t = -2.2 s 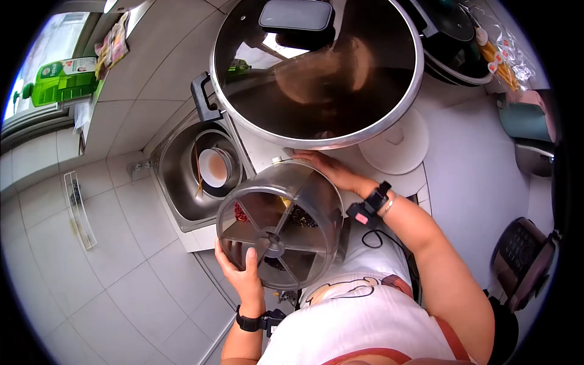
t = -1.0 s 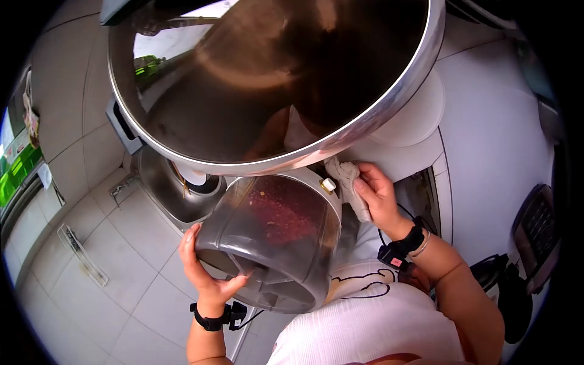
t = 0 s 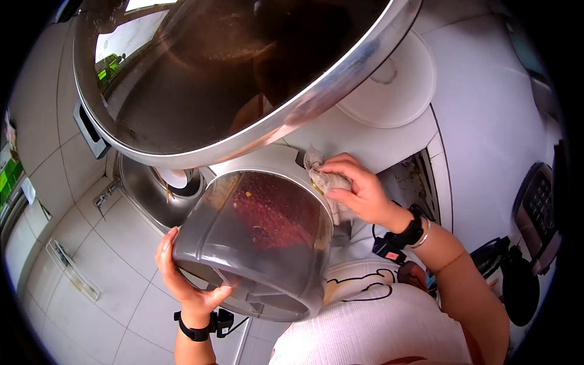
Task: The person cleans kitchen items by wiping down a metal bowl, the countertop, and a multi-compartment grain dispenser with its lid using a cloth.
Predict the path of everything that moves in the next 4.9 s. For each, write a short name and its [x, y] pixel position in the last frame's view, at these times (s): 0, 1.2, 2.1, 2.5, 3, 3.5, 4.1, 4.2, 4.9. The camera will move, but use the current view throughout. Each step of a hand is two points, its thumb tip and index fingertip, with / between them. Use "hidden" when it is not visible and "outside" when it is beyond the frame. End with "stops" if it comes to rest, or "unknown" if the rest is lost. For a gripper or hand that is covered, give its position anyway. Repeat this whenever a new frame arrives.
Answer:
beige cleaning cloth: [327, 182] [336, 190] [330, 186] [322, 177] [326, 171] [359, 194] [342, 215] [356, 226] [308, 155]
right hand: [331, 190]/[324, 167] [331, 190]/[332, 169] [332, 197]/[331, 184] [312, 169]/[311, 155] [319, 179]/[320, 166] [360, 195]/[358, 181] [337, 201]/[331, 196] [350, 214]/[346, 209] [309, 156]/[305, 153]

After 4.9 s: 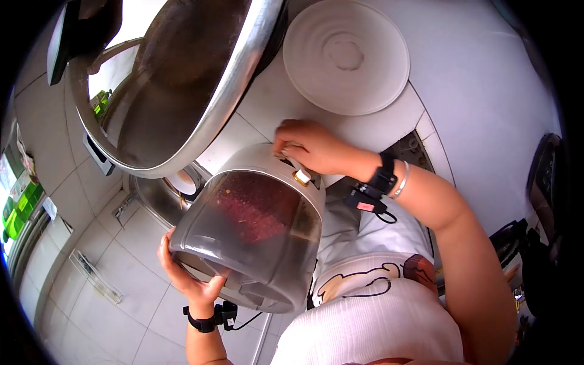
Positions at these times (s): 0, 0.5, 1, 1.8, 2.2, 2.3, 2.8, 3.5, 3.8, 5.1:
clear multi-compartment grain dispenser: [250, 231] [248, 233] [243, 235] [243, 231] [238, 232] [239, 233] [240, 234] [236, 229] [233, 225] [229, 224]
beige cleaning cloth: [287, 152] [270, 141] [271, 140] [257, 137] [258, 145] [265, 136] [261, 137] [300, 155] [257, 147] [361, 194]
left hand: [230, 265]/[162, 238] [228, 266]/[164, 236] [228, 269]/[166, 228] [177, 275]/[192, 253] [166, 262]/[180, 239] [165, 261]/[179, 238] [168, 263]/[179, 241] [174, 271]/[176, 246] [168, 266]/[171, 241] [160, 254]/[163, 229]
right hand: [288, 152]/[284, 150] [279, 156]/[267, 152] [287, 155]/[272, 150] [269, 154]/[252, 149] [283, 164]/[258, 158] [285, 152]/[262, 145] [281, 151]/[260, 147] [313, 161]/[292, 149] [283, 168]/[256, 156] [362, 184]/[342, 179]

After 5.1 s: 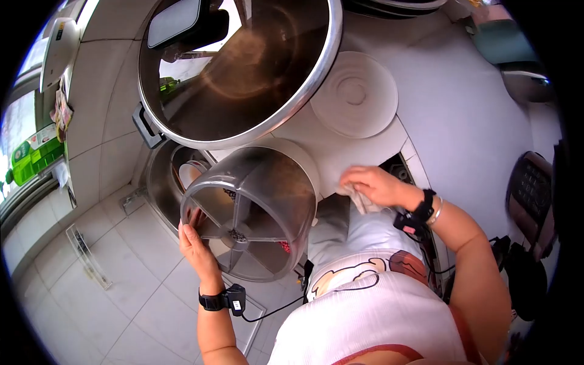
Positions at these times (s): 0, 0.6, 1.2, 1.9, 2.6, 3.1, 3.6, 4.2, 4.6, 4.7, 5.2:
beige cleaning cloth: [358, 195] [345, 154] [278, 142] [285, 150] [292, 159] [289, 140] [318, 174] [321, 182] [303, 149] [315, 175] [277, 134]
left hand: [184, 226]/[189, 208] [193, 248]/[182, 235] [205, 235]/[180, 225] [214, 233]/[177, 210] [223, 228]/[183, 197] [222, 225]/[183, 196] [213, 260]/[199, 248] [201, 239]/[182, 226] [184, 236]/[164, 219] [191, 243]/[176, 227] [208, 232]/[182, 223]
right hand: [358, 188]/[343, 183] [350, 168]/[342, 157] [287, 147]/[275, 131] [287, 149]/[277, 141] [311, 177]/[291, 161] [304, 155]/[294, 144] [323, 177]/[319, 163] [324, 182]/[318, 170] [313, 163]/[305, 155] [322, 177]/[312, 167] [281, 141]/[276, 135]

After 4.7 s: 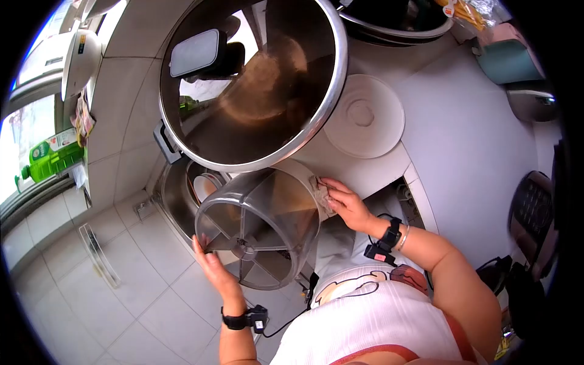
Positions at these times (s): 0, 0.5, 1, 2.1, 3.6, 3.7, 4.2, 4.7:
clear multi-compartment grain dispenser: [259, 224] [254, 230] [244, 236] [244, 236] [317, 199] [317, 200] [311, 205] [303, 202]
beige cleaning cloth: [321, 196] [288, 156] [297, 289] [169, 236] [213, 216] [210, 203] [206, 230] [210, 188]
left hand: [204, 252]/[191, 237] [220, 243]/[197, 234] [195, 276]/[190, 261] [168, 229]/[177, 220] [223, 232]/[215, 222] [218, 217]/[210, 206] [211, 239]/[204, 231] [212, 200]/[214, 187]
right hand: [327, 199]/[318, 188] [291, 163]/[287, 157] [305, 294]/[291, 279] [179, 262]/[174, 257] [285, 234]/[301, 203] [282, 233]/[300, 203] [280, 233]/[294, 208] [277, 231]/[287, 209]

